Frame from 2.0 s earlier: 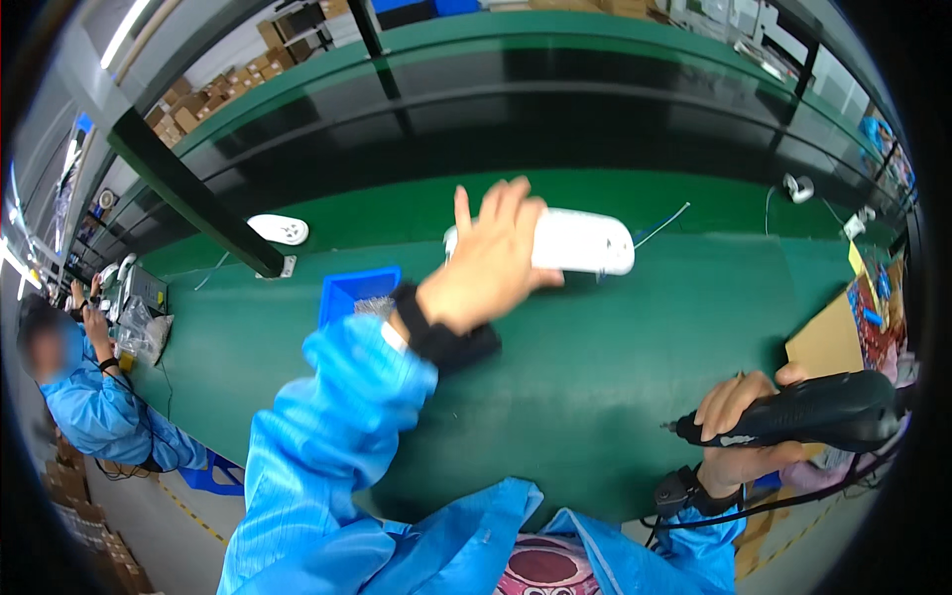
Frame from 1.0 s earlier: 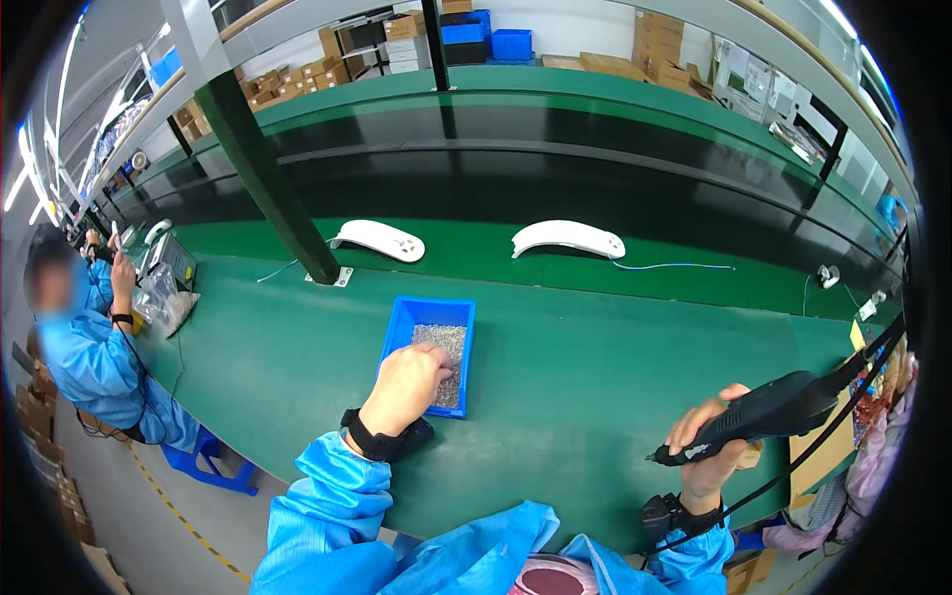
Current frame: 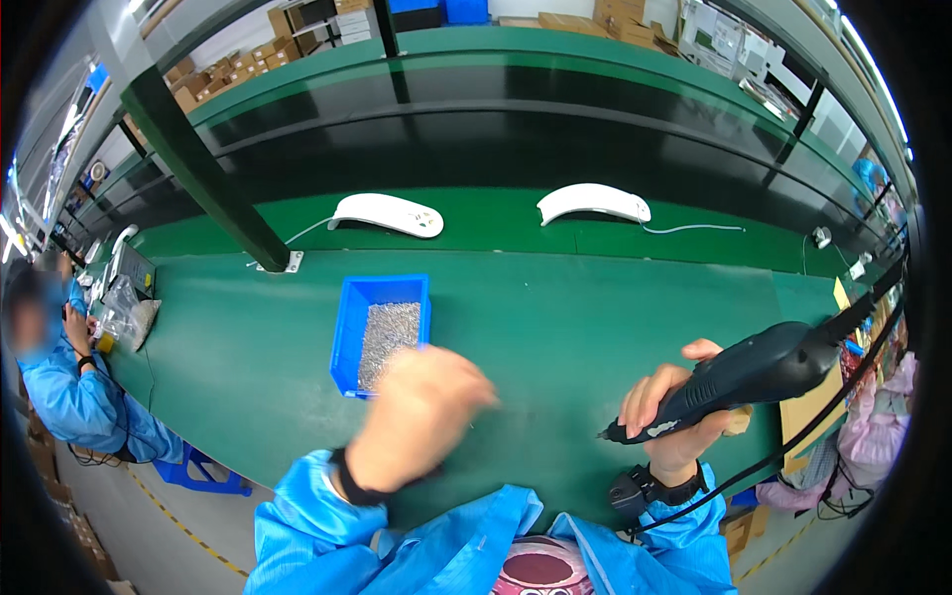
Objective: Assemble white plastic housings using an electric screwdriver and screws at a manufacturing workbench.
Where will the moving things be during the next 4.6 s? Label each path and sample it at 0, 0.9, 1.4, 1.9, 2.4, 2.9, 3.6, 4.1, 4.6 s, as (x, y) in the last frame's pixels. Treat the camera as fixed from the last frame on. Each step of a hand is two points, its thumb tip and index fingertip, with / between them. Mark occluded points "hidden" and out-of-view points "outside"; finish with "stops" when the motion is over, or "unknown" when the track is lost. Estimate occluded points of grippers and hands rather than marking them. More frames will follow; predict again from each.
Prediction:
black electric screwdriver: (729, 379) (718, 399) (746, 357) (673, 380) (530, 221) stops
brown cardboard scrap: (738, 421) (738, 421) (738, 421) (738, 421) (738, 421) (738, 421) (687, 388) stops
small metal screwdriver bit: hidden hidden (592, 459) (501, 476) hidden hidden hidden hidden hidden
left hand: (480, 398)/(481, 399) (564, 442)/(557, 439) (368, 317)/(364, 305) (510, 485)/(503, 475) (443, 450)/(432, 437) (492, 471)/(487, 468) (649, 441)/(672, 396) (651, 444)/(676, 396) unknown
right hand: (734, 419)/(682, 344) (720, 465)/(675, 352) (806, 357)/(751, 285) (722, 410)/(629, 327) (574, 394)/(627, 365) (512, 476)/(510, 470) (689, 387)/(692, 392) (698, 391)/(702, 393) (701, 400)/(704, 406)

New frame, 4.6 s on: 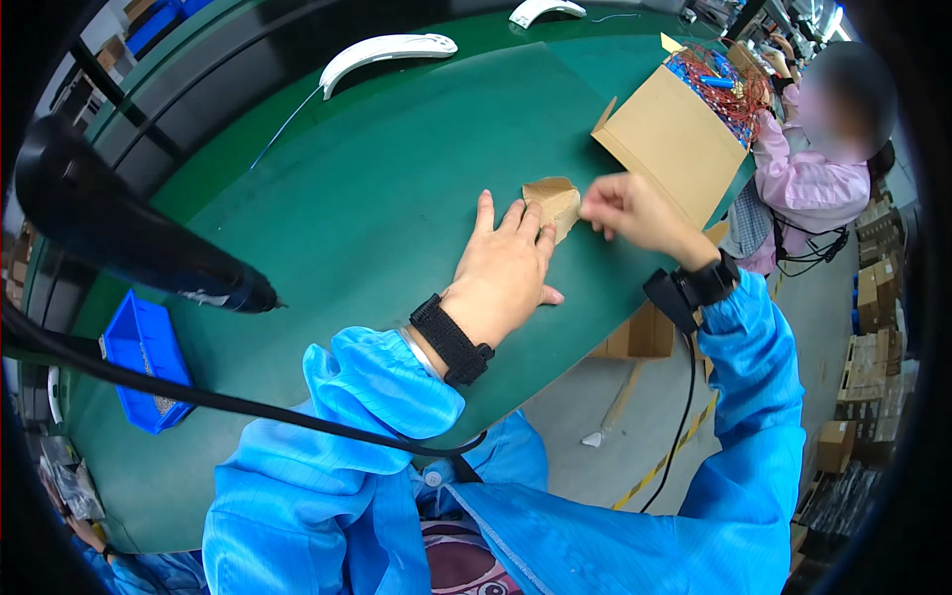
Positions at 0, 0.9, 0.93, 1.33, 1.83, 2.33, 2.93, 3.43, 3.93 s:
brown cardboard scrap: (550, 210) (557, 217) (553, 211) (567, 270) (523, 350) (513, 321) (478, 328) (522, 430) (505, 436)
small metal screwdriver bit: hidden (614, 210) (609, 210) (575, 262) hidden hidden (520, 309) hidden hidden
right hand: (582, 216)/(590, 221) (614, 202)/(606, 213) (615, 204)/(606, 216) (584, 271)/(583, 262) (535, 334)/(539, 331) (521, 352)/(518, 351) (526, 310)/(540, 303) (494, 401)/(510, 386) (492, 410)/(497, 406)

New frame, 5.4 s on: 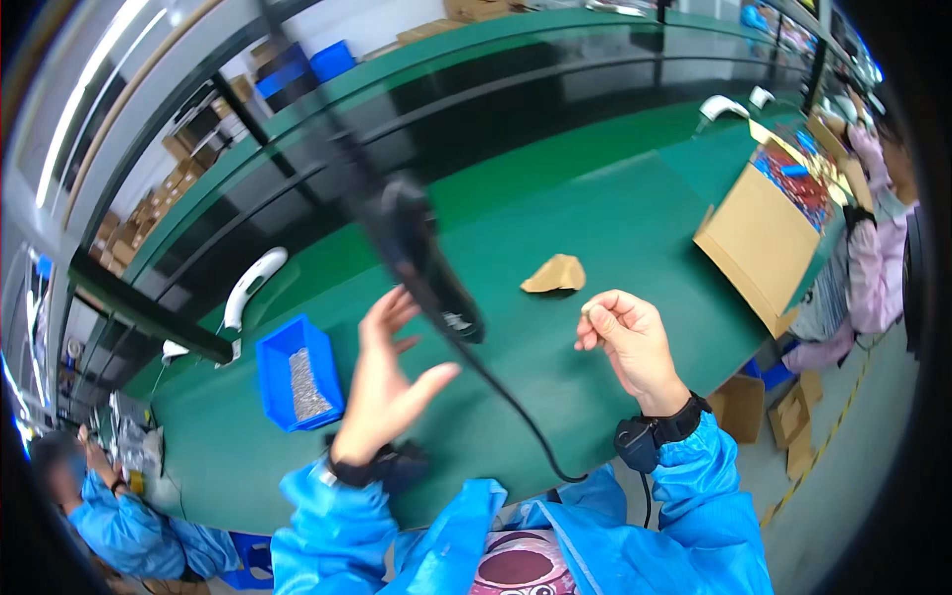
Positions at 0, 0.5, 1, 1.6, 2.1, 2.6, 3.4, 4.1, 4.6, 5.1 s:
black electric screwdriver: (425, 260) (404, 239) (420, 243) (529, 249) (551, 256) (557, 209) (497, 249) (462, 289) (351, 423) (287, 477)
white plastic housing with wire: (250, 283) (250, 283) (250, 283) (298, 245) (336, 238) (404, 415) (389, 420) stops
left hand: (454, 368)/(397, 292) (471, 295)/(470, 255) (498, 312)/(486, 266) (322, 230)/(306, 216) (332, 240)/(327, 237) (388, 450)/(392, 437) (296, 382)/(291, 382) (291, 384)/(287, 383) (374, 451)/(366, 446) (387, 476)/(380, 470)
right hand: (592, 316)/(584, 317) (558, 330)/(556, 323) (568, 337)/(558, 311) (498, 308)/(500, 215) (531, 316)/(520, 235) (495, 278)/(508, 198) (448, 298)/(469, 221) (440, 331)/(446, 251) (408, 502)/(334, 335) (368, 577)/(289, 417)

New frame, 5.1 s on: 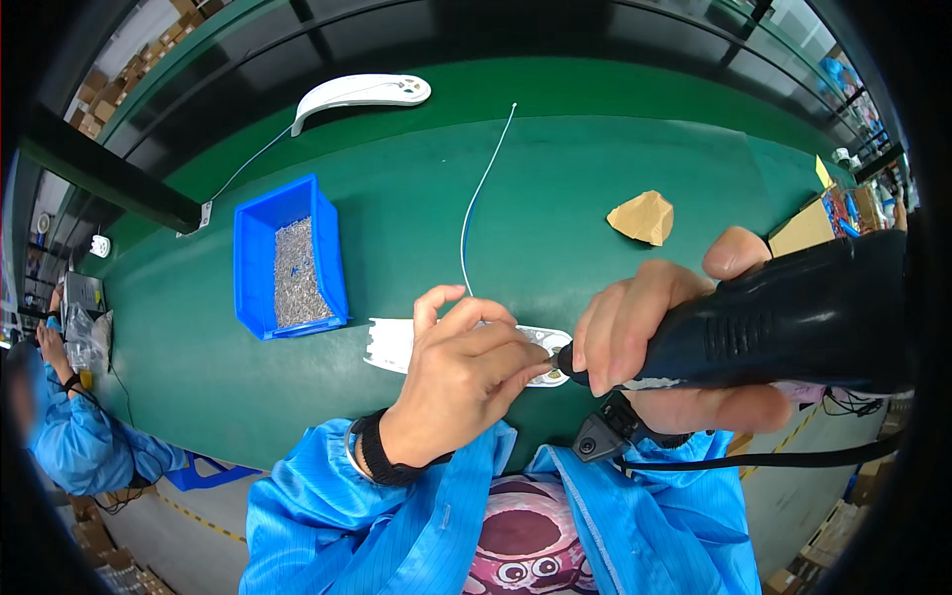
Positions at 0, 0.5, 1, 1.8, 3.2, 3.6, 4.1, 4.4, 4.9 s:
black electric screwdriver: (744, 327) (694, 346) (642, 275) (598, 222) (620, 242) (596, 265) (578, 268) (567, 281) (530, 268)
white plastic housing with wire: (472, 351) (445, 344) (423, 332) (424, 329) (421, 332) (411, 326) stops
left hand: (536, 369)/(537, 360) (505, 360)/(512, 354) (450, 335)/(455, 329) (433, 330)/(432, 326) (446, 332)/(443, 322) (462, 338)/(456, 333) (451, 341)/(444, 333) (446, 344)/(440, 336) (388, 311)/(389, 306)
right hand: (775, 438)/(718, 244) (702, 466)/(638, 260) (682, 373)/(598, 190) (544, 297)/(514, 196) (669, 307)/(563, 181) (664, 350)/(554, 196) (636, 362)/(534, 212) (596, 383)/(497, 234) (519, 333)/(468, 225)

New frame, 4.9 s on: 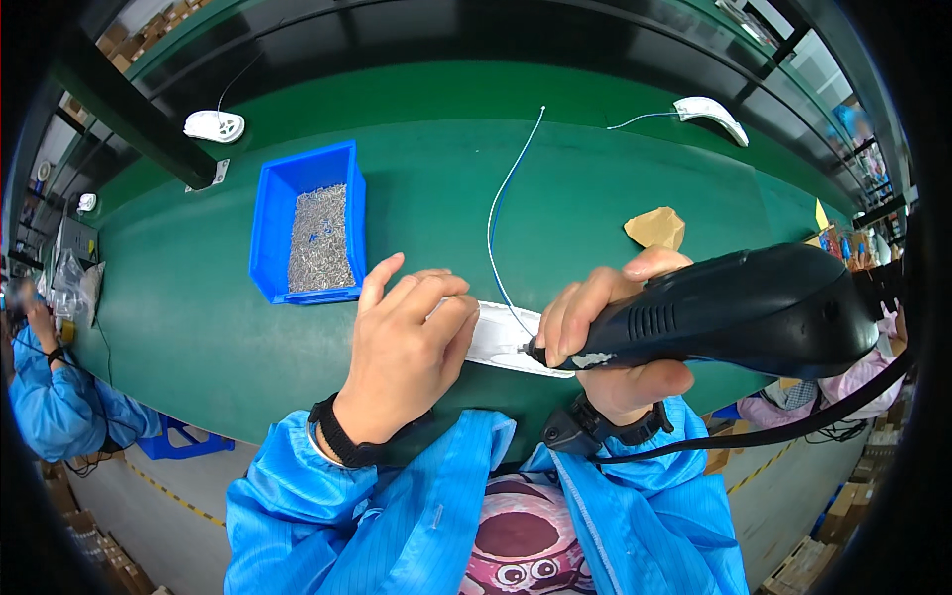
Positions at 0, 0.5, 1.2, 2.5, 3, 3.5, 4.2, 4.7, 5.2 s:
black electric screwdriver: (707, 315) (684, 342) (729, 317) (709, 375) (792, 358) (798, 322) (802, 294) (779, 276) (764, 231)
white plastic housing with wire: (483, 333) (481, 333) (478, 327) (492, 326) (516, 292) (584, 79) (699, 83) stops
white plastic housing with wire: (214, 126) (214, 126) (214, 126) (214, 126) (214, 126) (214, 126) (513, 254) (495, 346) (495, 346)
left hand: (462, 318)/(468, 313) (459, 315)/(470, 307) (503, 363)/(515, 354) (487, 372)/(488, 288) (498, 337)/(509, 259) (570, 113)/(561, 44) (494, 300)/(560, 200) (318, 252)/(319, 242) (323, 243)/(318, 241)
right hand: (696, 388)/(620, 245) (653, 400)/(602, 274) (757, 397)/(690, 238) (685, 439)/(651, 320) (781, 424)/(761, 304) (768, 380)/(753, 274) (811, 346)/(757, 247) (713, 308)/(740, 222) (727, 261)/(710, 188)

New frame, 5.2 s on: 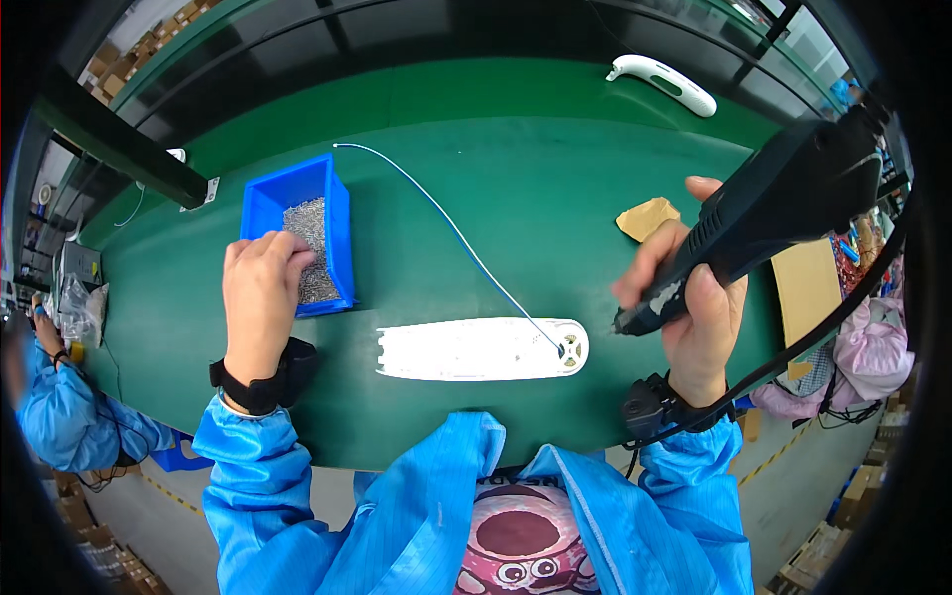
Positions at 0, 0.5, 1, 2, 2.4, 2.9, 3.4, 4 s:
black electric screwdriver: (747, 223) (748, 336) (732, 342) (709, 253) (700, 242) (699, 239) (688, 224) (738, 255)
white plastic housing with wire: (482, 348) (482, 348) (482, 348) (482, 348) (477, 338) (477, 342) (473, 332) (474, 328)
left hand: (307, 257)/(302, 255) (541, 379)/(540, 364) (529, 382)/(534, 350) (288, 247)/(283, 248) (455, 354)/(453, 346) (469, 364)/(455, 357) (469, 364)/(453, 354) (299, 245)/(298, 244)
right hand: (701, 259)/(688, 177) (802, 420)/(740, 234) (758, 426)/(709, 260) (721, 312)/(637, 197) (701, 304)/(626, 198) (702, 296)/(621, 193) (680, 287)/(604, 195) (789, 343)/(697, 181)

